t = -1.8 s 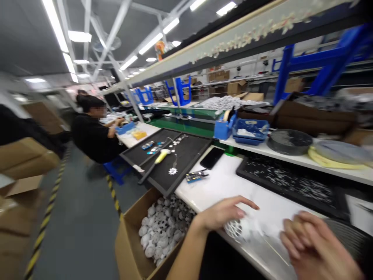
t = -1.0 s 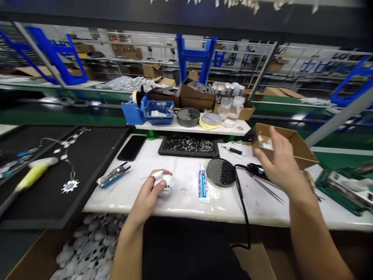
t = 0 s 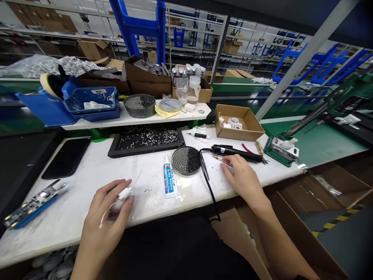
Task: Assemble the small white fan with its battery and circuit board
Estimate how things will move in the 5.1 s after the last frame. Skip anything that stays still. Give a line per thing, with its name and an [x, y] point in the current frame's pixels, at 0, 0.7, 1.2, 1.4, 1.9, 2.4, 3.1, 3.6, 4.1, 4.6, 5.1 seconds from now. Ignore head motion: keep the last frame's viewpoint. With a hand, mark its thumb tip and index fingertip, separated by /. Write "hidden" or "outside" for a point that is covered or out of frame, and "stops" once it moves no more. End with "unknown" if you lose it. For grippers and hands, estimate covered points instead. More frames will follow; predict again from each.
white fan head with wires: [118, 202] [121, 232] [137, 249] [136, 249] [137, 251] [134, 277] [144, 277] outside outside [139, 278] [134, 261]
white lattice fan cover: hidden [124, 245] [147, 259] [146, 259] [151, 262] outside outside outside outside outside [148, 274]
black tweezers: [223, 161] [223, 164] [163, 216] [161, 217] [163, 223] [166, 236] [171, 236] [176, 238] hidden hidden hidden
left hand: [133, 196]/[131, 182] [112, 221]/[129, 213] [129, 239]/[147, 224] [128, 239]/[146, 224] [148, 240]/[156, 229] [141, 270]/[156, 258] [158, 279]/[166, 264] outside/[172, 265] outside [139, 251]/[155, 251] [130, 236]/[145, 234]
right hand: [222, 164]/[221, 162] [228, 174]/[227, 174] [178, 215]/[170, 218] [177, 216]/[169, 219] [175, 222]/[163, 222] [180, 229]/[163, 235] [183, 233]/[176, 242] [186, 236]/[173, 243] [187, 241]/[178, 251] [175, 239]/[160, 237] [169, 228]/[154, 226]

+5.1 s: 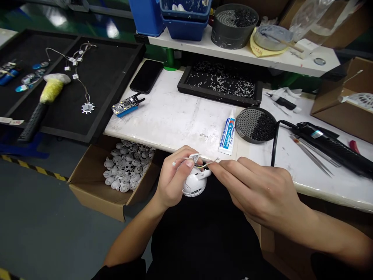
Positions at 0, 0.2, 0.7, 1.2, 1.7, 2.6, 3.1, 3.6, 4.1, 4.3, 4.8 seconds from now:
white fan head with wires: [194, 179] [192, 180] [197, 165] [188, 161] [181, 167] [129, 155] [143, 145] [161, 145] [173, 134] [179, 137] [207, 145]
white lattice fan cover: [194, 192] [192, 192] [208, 165] [204, 163] [207, 165] [195, 114] [167, 97] stops
round blue cap: hidden hidden hidden hidden hidden hidden hidden hidden hidden [173, 142] [207, 147]
slim metal pry tool: [323, 155] [323, 155] [323, 155] [323, 155] [323, 155] [323, 155] [323, 155] [323, 155] [323, 155] [323, 155] [312, 146]
left hand: [195, 159]/[204, 166] [197, 163]/[207, 171] [200, 163]/[206, 152] [193, 158]/[196, 148] [179, 164]/[188, 146] [96, 147]/[119, 136] [123, 143]/[143, 125] [141, 138]/[158, 116] [167, 131]/[166, 120] [159, 130]/[176, 118] [197, 137]/[207, 126]
right hand: [226, 174]/[214, 165] [230, 173]/[214, 164] [200, 158]/[196, 132] [200, 150]/[201, 152] [194, 155]/[199, 156] [157, 94]/[170, 110] [139, 176]/[135, 116] [158, 165]/[154, 121] [171, 153]/[172, 112] [174, 157]/[178, 110] [317, 147]/[312, 144]

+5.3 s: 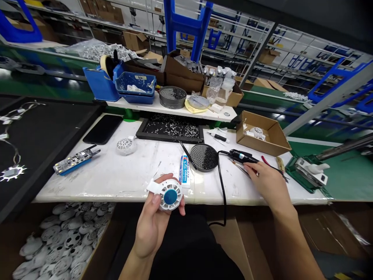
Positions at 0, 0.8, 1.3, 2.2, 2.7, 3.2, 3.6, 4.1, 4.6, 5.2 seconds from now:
white fan head with wires: [169, 194] [172, 194] [169, 194] [156, 199] [152, 199] [150, 200] [156, 202] [155, 194] [154, 191] [151, 194]
round blue cap: [170, 197] [173, 196] [171, 194] [160, 198] [157, 197] [156, 197] [163, 200] [162, 189] [161, 187] [157, 190]
slim metal pry tool: [245, 166] [248, 168] [228, 191] [173, 206] [168, 206] [165, 207] [170, 207] [169, 198] [167, 196] [165, 200]
left hand: [158, 191]/[171, 177] [163, 190]/[176, 178] [162, 194]/[170, 178] [166, 206]/[153, 181] [163, 205]/[149, 181] [164, 208]/[149, 182] [170, 212]/[155, 185] [167, 200]/[153, 179] [167, 195]/[153, 178] [160, 200]/[149, 179]
right hand: [248, 167]/[246, 166] [246, 169]/[247, 168] [228, 192]/[222, 194] [185, 206]/[174, 197] [182, 205]/[171, 195] [176, 210]/[168, 193] [174, 211]/[167, 211] [176, 201]/[168, 182] [174, 198]/[167, 180] [172, 201]/[167, 179]

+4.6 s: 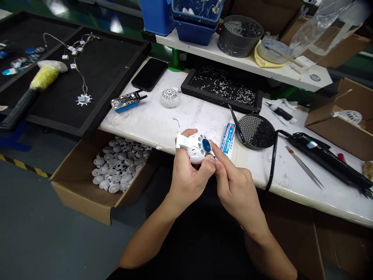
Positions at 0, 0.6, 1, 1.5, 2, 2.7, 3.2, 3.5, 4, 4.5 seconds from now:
white fan head with wires: [198, 148] [198, 149] [198, 150] [200, 146] [202, 143] [215, 147] [265, 155] [276, 142] [258, 130] [195, 116]
round blue cap: [206, 145] [205, 147] [204, 149] [208, 143] [210, 140] [208, 145] [265, 167] [274, 160] [264, 151] [215, 126]
slim metal pry tool: [213, 156] [214, 160] [213, 161] [215, 154] [234, 155] [261, 156] hidden hidden hidden [310, 151]
left hand: [212, 156]/[200, 134] [209, 158]/[196, 133] [209, 160]/[197, 134] [214, 154]/[199, 130] [217, 149]/[200, 129] [215, 153]/[212, 131] [270, 162]/[270, 135] [278, 149]/[286, 126] [255, 128]/[261, 117] [187, 100]/[203, 107]
right hand: [217, 162]/[211, 142] [217, 164]/[212, 140] [216, 165]/[211, 140] [218, 160]/[213, 140] [218, 156]/[212, 139] [266, 161]/[257, 140] [296, 170]/[303, 146] [280, 158]/[289, 140] [272, 149]/[281, 125] [208, 123]/[207, 93]

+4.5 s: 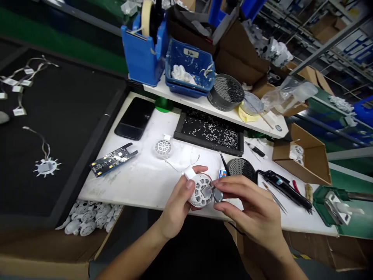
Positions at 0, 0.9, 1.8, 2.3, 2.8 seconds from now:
white fan head with wires: [200, 190] [192, 194] [193, 116] [256, 185] [274, 194]
round blue cap: [217, 194] [196, 175] [196, 175] hidden hidden
black corded electric screwdriver: [288, 190] [288, 190] hidden hidden outside
left hand: [192, 178]/[203, 170] [186, 172]/[197, 178] [192, 100]/[200, 103] [250, 161]/[257, 170] [271, 171]/[276, 176]
right hand: [216, 206]/[217, 188] [256, 177]/[257, 165] unknown

